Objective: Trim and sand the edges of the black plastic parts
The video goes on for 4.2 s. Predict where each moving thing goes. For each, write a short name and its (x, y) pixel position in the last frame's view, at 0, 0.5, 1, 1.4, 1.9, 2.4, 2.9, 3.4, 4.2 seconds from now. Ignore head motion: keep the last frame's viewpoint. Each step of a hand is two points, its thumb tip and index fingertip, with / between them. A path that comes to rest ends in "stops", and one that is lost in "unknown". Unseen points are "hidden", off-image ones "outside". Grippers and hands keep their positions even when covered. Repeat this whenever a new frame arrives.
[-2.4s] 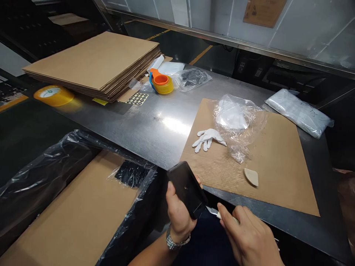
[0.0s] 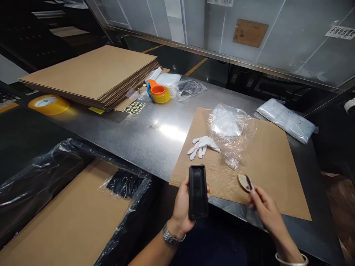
black plastic housing: (198, 192) (211, 206) (214, 213) (218, 227) (219, 221) (221, 224) (220, 203) (217, 216) (217, 220)
slim utility knife: (251, 188) (266, 191) (266, 191) (266, 191) (266, 191) (266, 191) (266, 191) (262, 181) (240, 216)
left hand: (193, 176)/(206, 183) (208, 186)/(219, 198) (218, 198)/(228, 209) (216, 201)/(228, 225) (214, 197)/(225, 209) (219, 198)/(235, 214) (216, 186)/(230, 194) (217, 201)/(216, 185) (223, 229)/(213, 190)
right hand: (250, 192)/(244, 193) (233, 210)/(227, 198) (210, 228)/(207, 227) (228, 191)/(222, 192) (224, 202)/(225, 215) (235, 209)/(231, 188) (234, 243)/(228, 233) (263, 182)/(261, 183) (243, 222)/(232, 206)

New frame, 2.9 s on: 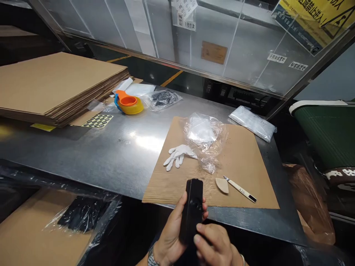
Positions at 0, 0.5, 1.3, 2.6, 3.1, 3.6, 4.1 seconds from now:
black plastic housing: (192, 211) (190, 225) (188, 228) (188, 230) stops
slim utility knife: (240, 189) (236, 180) (211, 219) (205, 225) (205, 225) (209, 219) (206, 224)
left hand: (190, 194)/(203, 199) (188, 209)/(191, 192) (193, 236)/(187, 198) (192, 241)/(186, 202) (192, 241)/(188, 202) (192, 242)/(188, 204) (191, 246)/(189, 204)
right hand: (206, 247)/(199, 238) (237, 182)/(236, 182) (214, 224)/(204, 211) (210, 227)/(206, 221) (210, 228)/(206, 224) (214, 223)/(208, 215) (211, 228)/(206, 218)

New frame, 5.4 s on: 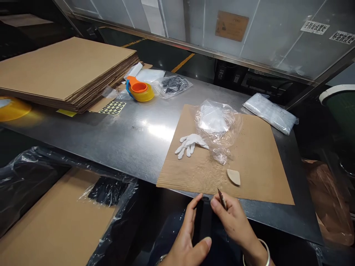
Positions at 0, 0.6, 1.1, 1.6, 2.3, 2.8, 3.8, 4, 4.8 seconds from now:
black plastic housing: (204, 222) (201, 209) (198, 199) (214, 194) (227, 205) (228, 209) (226, 219) (226, 218) (208, 171)
slim utility knife: (222, 200) (246, 173) (256, 161) (259, 173) stops

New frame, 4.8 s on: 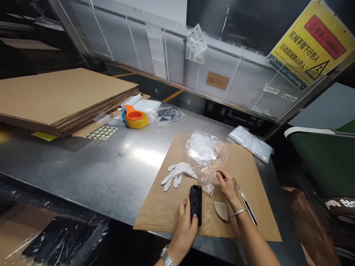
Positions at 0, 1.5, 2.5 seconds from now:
small clear plastic bag: (211, 177) (198, 203) (168, 196)
left hand: (194, 215)/(189, 197) (189, 198)/(189, 194) (166, 200)/(172, 192)
right hand: (216, 173)/(215, 172) (202, 207)/(208, 214) (200, 212)/(201, 218)

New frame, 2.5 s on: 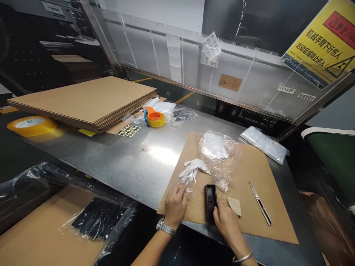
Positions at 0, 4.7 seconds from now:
right hand: (214, 205)/(216, 211) (253, 211)/(251, 188)

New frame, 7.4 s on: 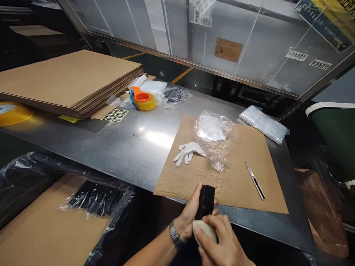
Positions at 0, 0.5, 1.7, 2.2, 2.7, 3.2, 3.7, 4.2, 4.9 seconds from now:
black plastic housing: (205, 207) (199, 209) (198, 202) (192, 197) (189, 193) (187, 192) (184, 193) (183, 192) (181, 192)
slim utility knife: (255, 181) (255, 181) (244, 195) (213, 233) (204, 239) (202, 237) stops
beige wedge-shaped sanding block: (204, 231) (206, 235) (232, 181) stops
left hand: (202, 182)/(214, 187) (195, 183)/(205, 189) (195, 187)/(202, 184) (182, 176)/(202, 184) (176, 175)/(190, 169) (173, 176)/(185, 166) (172, 180)/(181, 166) (169, 182)/(179, 167) (166, 183)/(177, 168)
right hand: (208, 240)/(197, 230) (210, 242)/(201, 237) (241, 193)/(238, 192) (211, 233)/(208, 246) (201, 237)/(201, 260) (198, 237)/(201, 259) (196, 235)/(200, 259) (193, 235)/(198, 257) (196, 232)/(199, 255)

